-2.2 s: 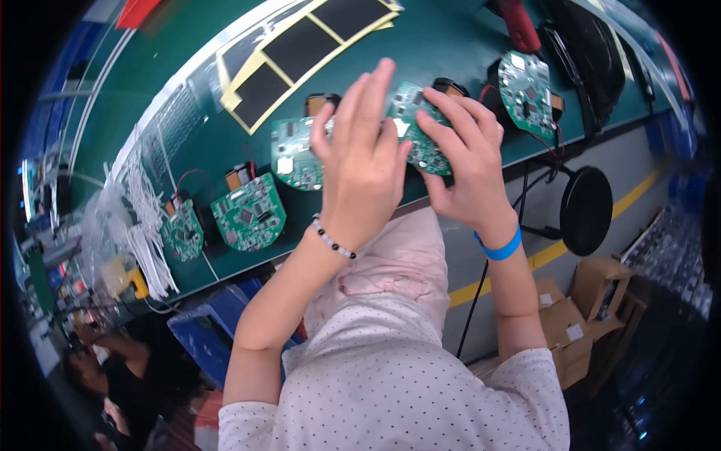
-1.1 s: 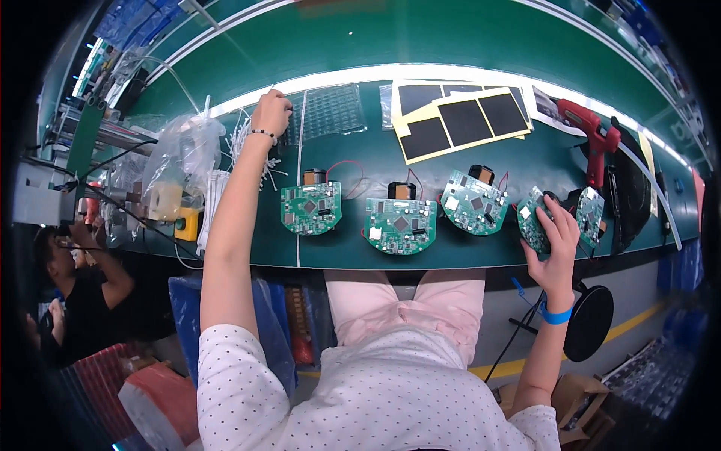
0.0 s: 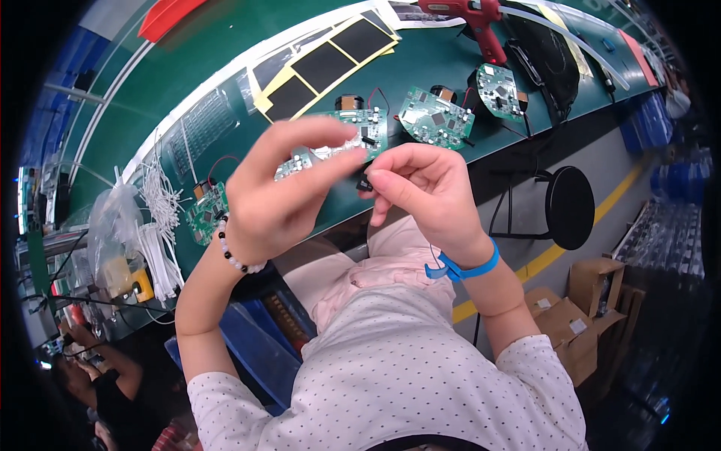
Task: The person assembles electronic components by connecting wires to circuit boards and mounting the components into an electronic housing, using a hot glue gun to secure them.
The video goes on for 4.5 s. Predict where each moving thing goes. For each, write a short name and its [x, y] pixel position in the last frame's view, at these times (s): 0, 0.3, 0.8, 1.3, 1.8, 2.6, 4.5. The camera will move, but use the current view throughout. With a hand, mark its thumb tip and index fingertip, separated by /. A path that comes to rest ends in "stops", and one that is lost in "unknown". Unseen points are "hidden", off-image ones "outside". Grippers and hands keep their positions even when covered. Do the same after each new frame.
green circuit board with black lens and fan housing: [499, 91] [499, 91] [497, 92] [492, 95] [490, 96] [490, 96] [478, 97]
small black component: [365, 180] [395, 154] [472, 66] [472, 71] hidden hidden hidden
left hand: [329, 167]/[357, 152] [387, 159]/[388, 146] [469, 59]/[459, 58] [469, 65]/[462, 65] [466, 64]/[464, 60] [474, 79]/[475, 73] [165, 440]/[128, 439]
right hand: [376, 176]/[365, 171] [401, 162]/[398, 152] [485, 101]/[525, 88] [481, 116]/[512, 82] [481, 116]/[509, 84] [480, 115]/[518, 79] unknown

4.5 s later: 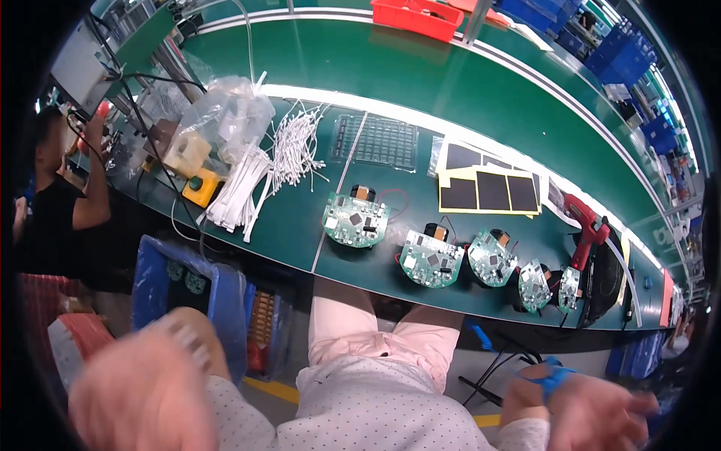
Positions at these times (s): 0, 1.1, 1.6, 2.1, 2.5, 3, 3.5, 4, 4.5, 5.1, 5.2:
green circuit board with black lens and fan housing: [356, 219] [356, 219] [356, 219] [356, 219] [356, 219] [356, 219] [356, 219] [356, 219] [349, 217] [354, 248] [379, 267]
flat white ribbon cable: hidden hidden hidden hidden hidden hidden hidden [447, 277] [462, 284] [431, 304] [427, 295]
thin white wire: hidden hidden hidden hidden hidden hidden hidden hidden [474, 303] [464, 289] hidden
left hand: [183, 421]/[111, 390] [287, 141]/[279, 137] [288, 118]/[290, 121] [276, 112]/[277, 113] [437, 330]/[437, 325] [260, 218]/[252, 215] [241, 209]/[239, 203] [414, 325]/[417, 316] [367, 250]/[311, 195] [372, 279]/[301, 223] [379, 296]/[380, 254]

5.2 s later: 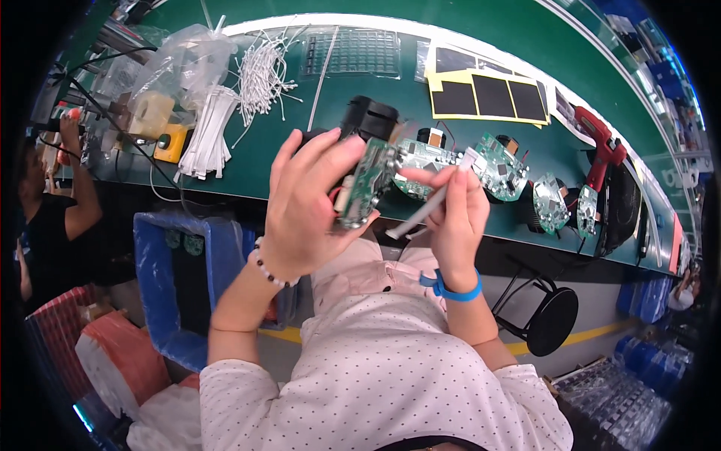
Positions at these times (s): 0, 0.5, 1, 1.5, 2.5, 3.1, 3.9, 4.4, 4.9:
green circuit board with black lens and fan housing: [366, 175] [397, 98] [380, 163] [342, 189] [422, 193] [391, 211] [405, 251] [381, 272] [388, 280]
flat white ribbon cable: [428, 206] [369, 251] [370, 255] [434, 204] [432, 212] [465, 254] [528, 329] hidden hidden
thin white wire: hidden hidden hidden [487, 236] [421, 253] [494, 286] [469, 285] [466, 308] [446, 302]
left hand: [371, 210]/[361, 154] [426, 219]/[501, 168] [409, 225]/[354, 98] [314, 172]/[300, 148] [408, 220]/[380, 165] [362, 207]/[325, 194] [374, 259]/[363, 246] [332, 300]/[338, 263] [353, 312]/[348, 318]
right hand: [461, 171]/[435, 185] [415, 141]/[391, 121] [398, 164]/[383, 150] [442, 211]/[432, 208] [440, 239]/[450, 231] [469, 262]/[472, 264] [457, 265]/[460, 265] [459, 267]/[458, 266] [446, 276]/[446, 277]

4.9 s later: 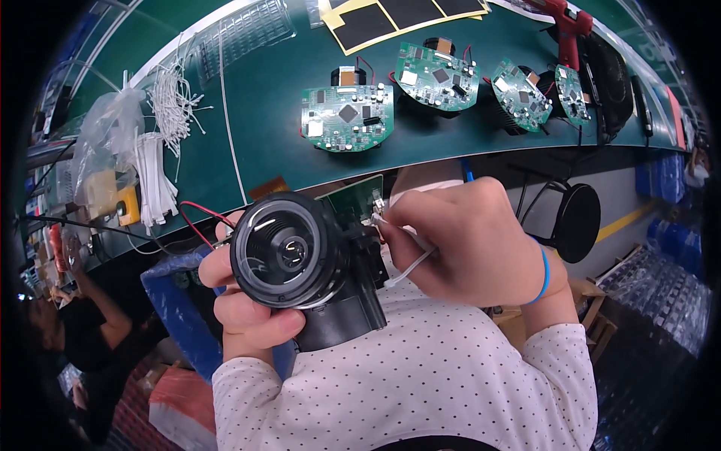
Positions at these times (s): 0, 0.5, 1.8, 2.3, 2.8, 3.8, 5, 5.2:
green circuit board with black lens and fan housing: [313, 268] [305, 270] [321, 230] [328, 230] [346, 283] [294, 258] [275, 219] [274, 247]
thin white wire: [410, 266] [411, 279] hidden hidden hidden [381, 181] [358, 181] [354, 181]
left hand: [307, 307]/[285, 323] [281, 302]/[267, 263] [319, 278]/[322, 293] [345, 294]/[348, 281] [341, 325]/[341, 324] [293, 271]/[282, 295] [283, 263]/[280, 267] [270, 266]/[267, 295]
right hand: [402, 233]/[399, 236] [407, 253]/[420, 251] [387, 211]/[387, 195] [401, 169]/[388, 133] [408, 207]/[393, 173] [390, 187]/[379, 189] [355, 162]/[356, 164] [340, 181]/[342, 180]

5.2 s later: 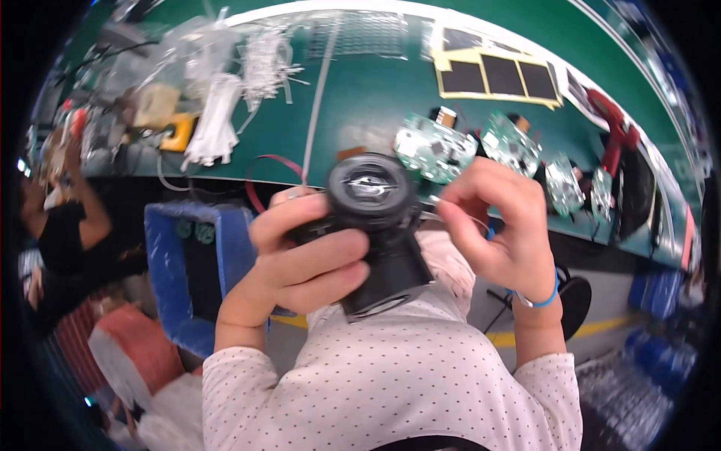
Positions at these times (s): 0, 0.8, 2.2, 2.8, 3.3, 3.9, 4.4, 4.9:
green circuit board with black lens and fan housing: [372, 235] [355, 287] [339, 269] [294, 133] [344, 118] [341, 95] stops
flat white ribbon cable: hidden hidden [451, 233] [373, 83] [318, 72] [304, 62] stops
thin white wire: [462, 212] hidden [441, 241] [379, 96] hidden hidden hidden hidden
left hand: [349, 249]/[358, 271] [319, 309]/[313, 253] [302, 294]/[314, 259] [307, 151]/[259, 121] [303, 113]/[357, 110] [324, 122]/[372, 126] [265, 120]/[260, 118] [265, 117]/[257, 118]
right hand: [449, 208]/[455, 208] [446, 257]/[458, 260] [460, 262]/[455, 215] [554, 381]/[565, 376] outside outside [550, 417]/[567, 391] [556, 381]/[563, 377]

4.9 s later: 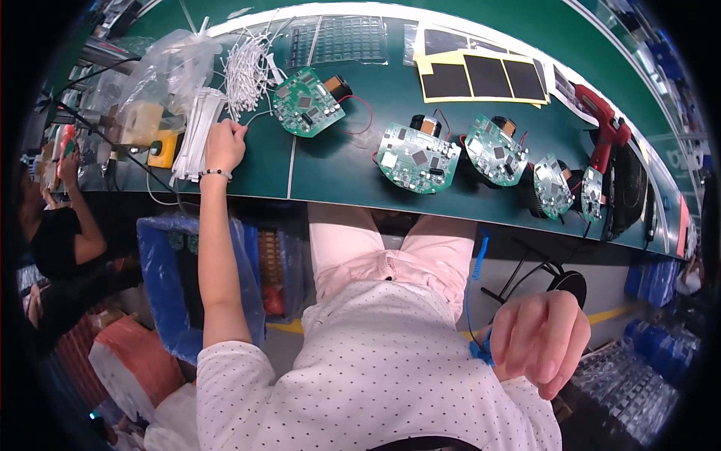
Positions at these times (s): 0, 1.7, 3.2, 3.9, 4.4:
green circuit board with black lens and fan housing: [418, 157] [418, 157] [394, 152] [380, 184] [388, 185]
flat white ribbon cable: hidden [191, 118] hidden [425, 149] [430, 144]
thin white wire: [257, 115] [505, 214] hidden [397, 254] [407, 254]
left hand: [242, 128]/[235, 130] [193, 126]/[189, 127] [386, 184]/[363, 137] [413, 209]/[409, 172] [448, 235]/[310, 145]
right hand: [541, 394]/[549, 389] [502, 220]/[493, 217] [430, 179]/[455, 149] [432, 166]/[406, 165] [441, 163]/[406, 156]

